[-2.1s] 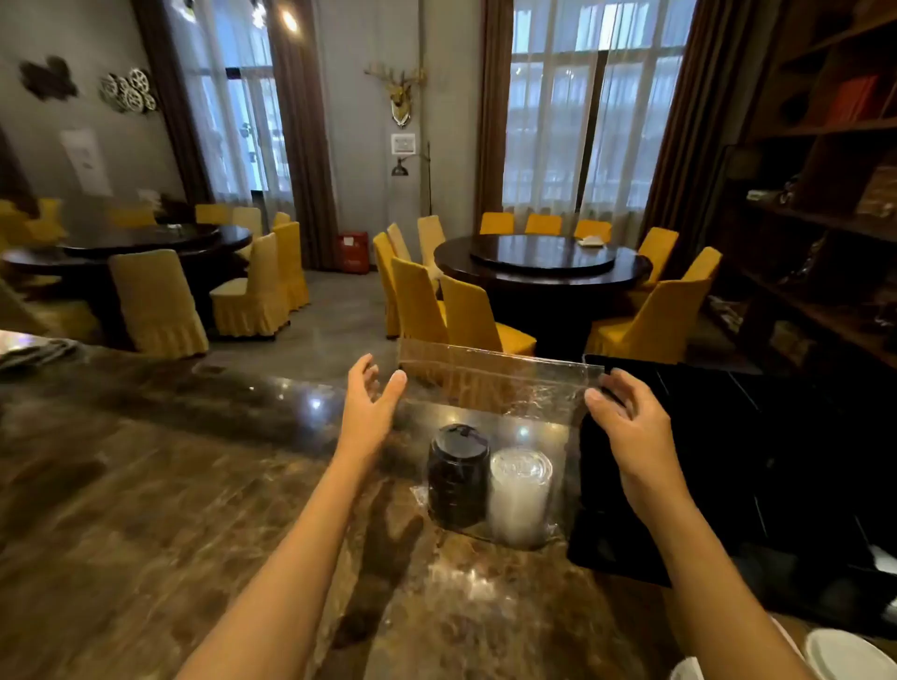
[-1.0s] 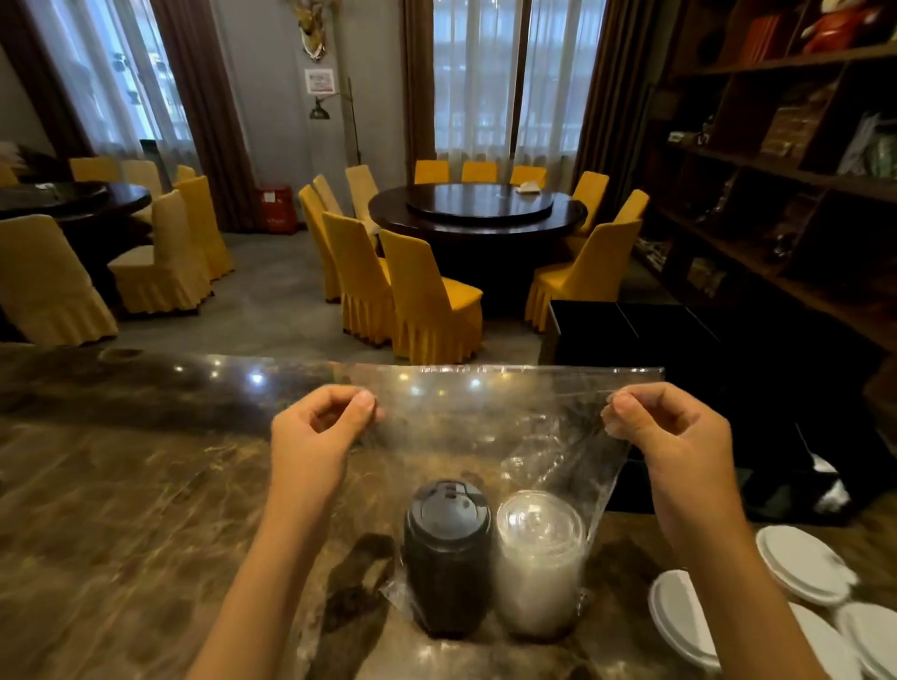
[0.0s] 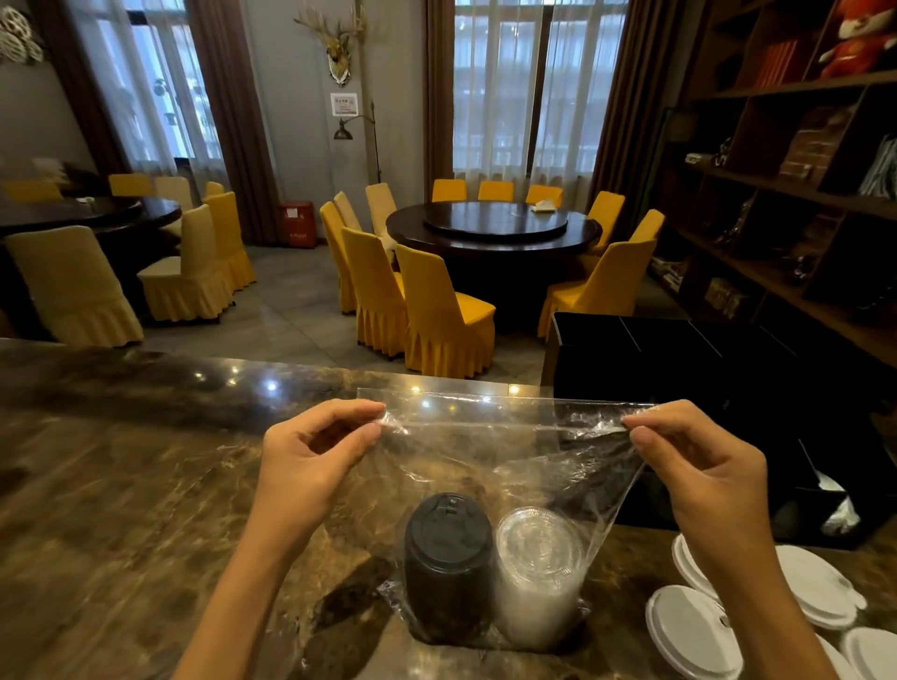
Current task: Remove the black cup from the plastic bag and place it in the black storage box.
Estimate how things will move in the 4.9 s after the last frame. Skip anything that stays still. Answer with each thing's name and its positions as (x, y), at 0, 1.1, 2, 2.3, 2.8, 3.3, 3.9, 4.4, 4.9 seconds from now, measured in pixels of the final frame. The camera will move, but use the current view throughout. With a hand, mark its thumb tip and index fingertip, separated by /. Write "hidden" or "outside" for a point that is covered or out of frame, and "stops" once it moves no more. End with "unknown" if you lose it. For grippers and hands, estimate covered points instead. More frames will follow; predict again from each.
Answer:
clear plastic bag: (498, 488) (491, 476) (478, 480) (483, 482) (530, 482) (554, 490) (551, 509) (550, 489) (463, 472)
black cup-shaped lid stack: (448, 564) (448, 564) (448, 564) (448, 564) (444, 561) (446, 565) (459, 559) (465, 514) (429, 425)
left hand: (377, 432)/(381, 401) (368, 349)/(380, 360) (359, 346)/(372, 357) (322, 376)/(349, 369) (446, 640)/(430, 520) (442, 638)/(427, 537) (392, 600)/(410, 583) (403, 595)/(411, 578) (364, 538)/(361, 543)
right hand: (636, 434)/(624, 419) (462, 364)/(425, 370) (460, 427)/(477, 426) (482, 457)/(468, 489) (421, 541)/(431, 543) (417, 538)/(419, 545) (444, 533)/(436, 540) (464, 483)/(457, 495) (436, 388)/(426, 405)

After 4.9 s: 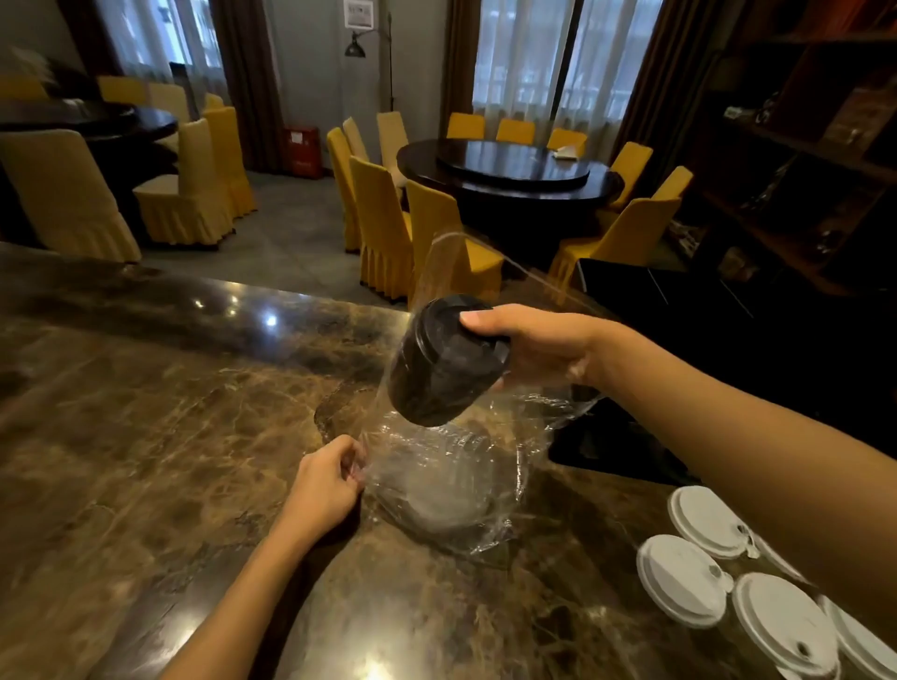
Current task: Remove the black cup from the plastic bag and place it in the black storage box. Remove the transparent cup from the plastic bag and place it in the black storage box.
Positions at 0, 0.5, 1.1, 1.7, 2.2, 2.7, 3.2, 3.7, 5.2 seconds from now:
clear plastic bag: (469, 414) (398, 382) (398, 368) (398, 368) (398, 368) (398, 368) (398, 368) (398, 368) (402, 377)
black cup-shaped lid stack: (446, 360) (526, 183) (623, 430) (629, 365) (629, 356) (608, 389) (608, 395) (608, 395) hidden
transparent cup-shaped lid stack: (442, 484) (442, 484) (442, 484) (442, 484) (442, 484) (442, 484) (442, 484) (442, 484) (379, 441)
left hand: (367, 467)/(365, 472) (307, 455)/(310, 439) (641, 500)/(572, 394) (645, 346)/(641, 336) (622, 327)/(620, 328) (604, 365)/(563, 352) (604, 369)/(556, 359) (400, 521)/(413, 529) (333, 465)/(316, 417)
right hand: (457, 322)/(442, 341) (585, 128)/(528, 155) (653, 411)/(611, 406) (613, 446)/(620, 387) (607, 411)/(621, 427) (590, 445)/(603, 451) (663, 474)/(614, 439) (480, 231)/(446, 227) (352, 445)/(323, 384)

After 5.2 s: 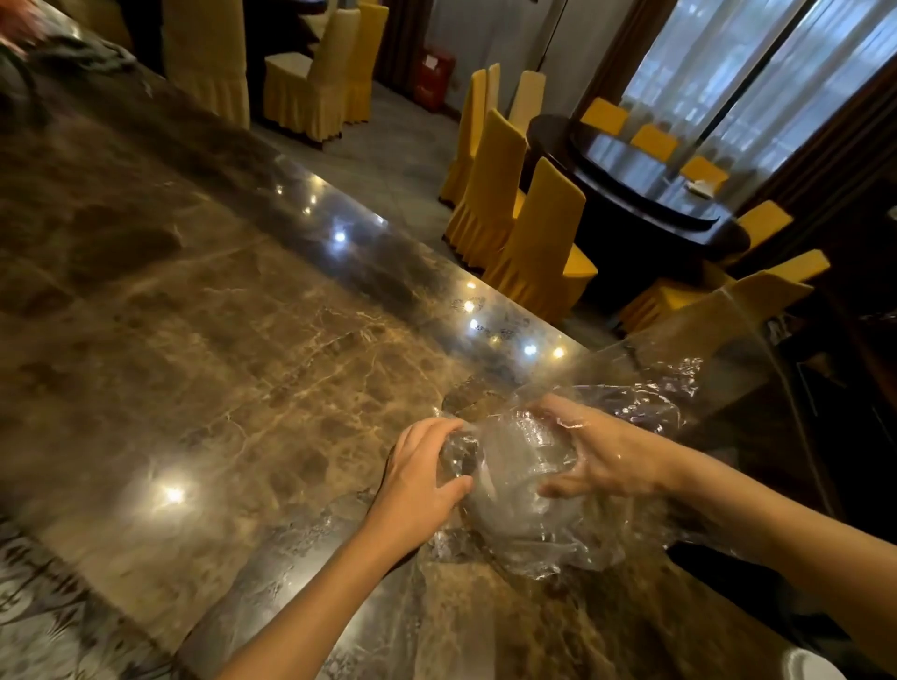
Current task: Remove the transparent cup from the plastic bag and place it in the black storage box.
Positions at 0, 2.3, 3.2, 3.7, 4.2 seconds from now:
clear plastic bag: (610, 442) (644, 526) (605, 542) (511, 451) (487, 397)
transparent cup-shaped lid stack: (521, 474) (540, 485) (518, 494) (618, 483) (723, 583)
left hand: (468, 479)/(470, 422) (562, 553)/(510, 436) (526, 561)/(491, 429) (430, 418)/(436, 390) (427, 375)/(436, 325)
right hand: (527, 489)/(506, 403) (513, 456)/(514, 456) (518, 468)/(508, 467) (664, 463)/(592, 451) outside/(761, 563)

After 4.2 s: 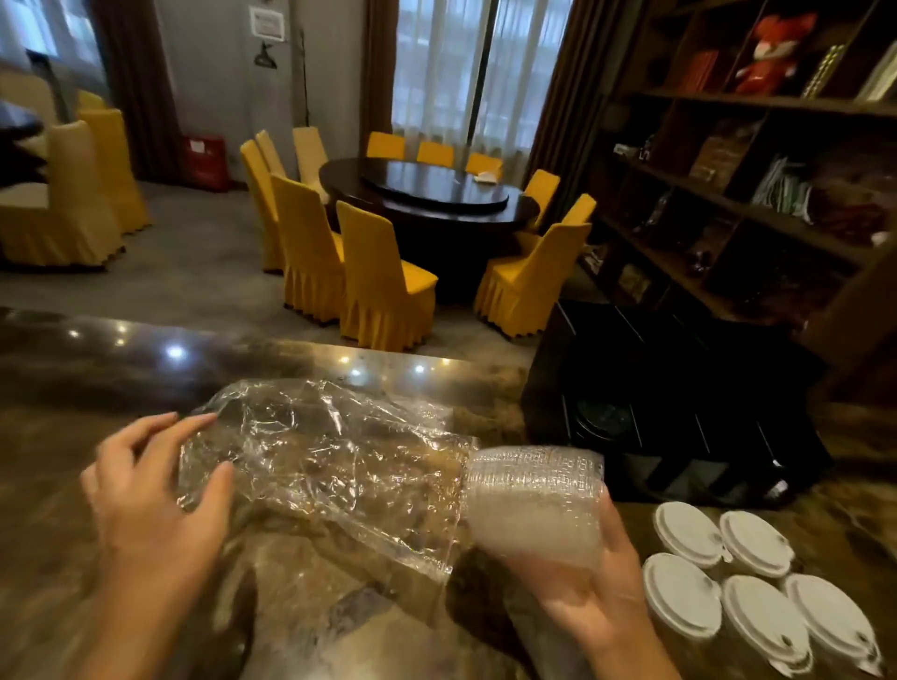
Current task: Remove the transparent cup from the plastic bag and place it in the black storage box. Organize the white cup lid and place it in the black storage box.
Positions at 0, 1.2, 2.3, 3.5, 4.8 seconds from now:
transparent cup-shaped lid stack: (535, 505) (714, 401) (670, 441) stops
white cup lid: (683, 594) (683, 594) (683, 594) (698, 548) (847, 616)
white cup lid: (690, 533) (690, 533) (690, 533) (681, 554) hidden
left hand: (231, 472)/(214, 422) (717, 372)/(710, 365) (705, 442)/(694, 439) (709, 585)/(708, 531) (851, 654)/(876, 619)
right hand: (649, 501)/(558, 472) (701, 483)/(690, 427) (865, 601)/(830, 562) outside outside

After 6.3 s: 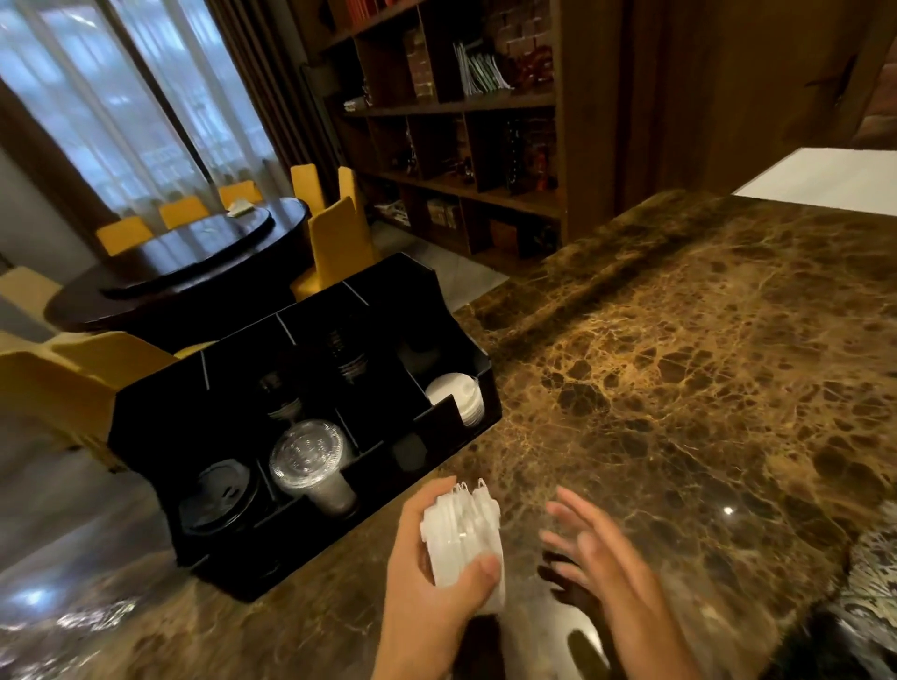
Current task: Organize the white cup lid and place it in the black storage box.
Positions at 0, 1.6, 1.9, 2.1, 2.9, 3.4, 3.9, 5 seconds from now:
white cup lid: (461, 543) hidden hidden (445, 489) (448, 333) (469, 365) (470, 376) (438, 383)

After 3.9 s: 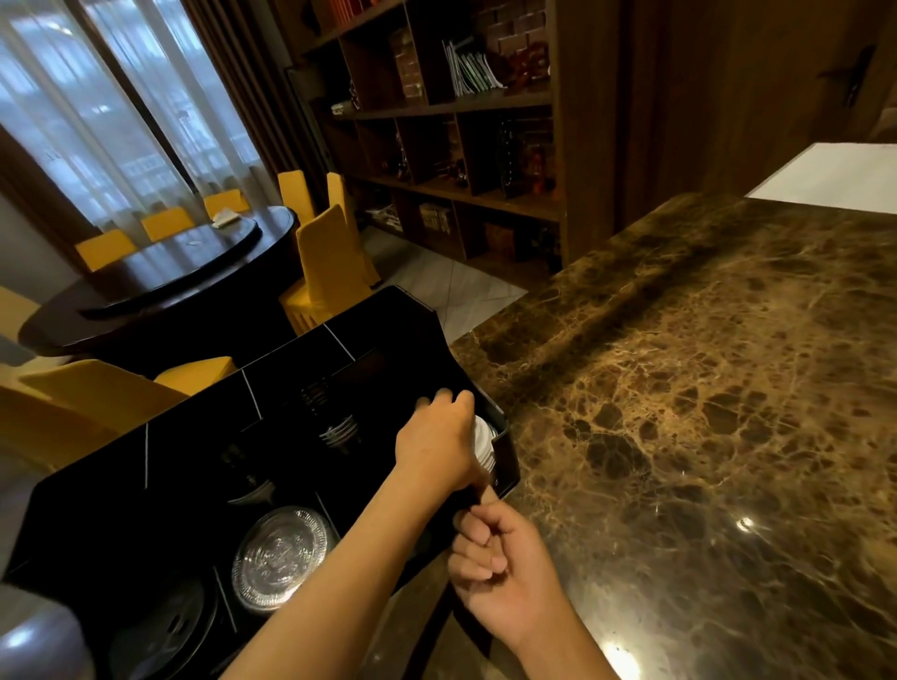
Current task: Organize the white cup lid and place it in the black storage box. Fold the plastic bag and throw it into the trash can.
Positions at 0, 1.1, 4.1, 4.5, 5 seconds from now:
white cup lid: (482, 446) (445, 478) hidden hidden hidden
left hand: (486, 476)/(464, 412) (438, 614)/(434, 558) unknown
right hand: (468, 515)/(465, 490) (483, 593)/(463, 560) unknown

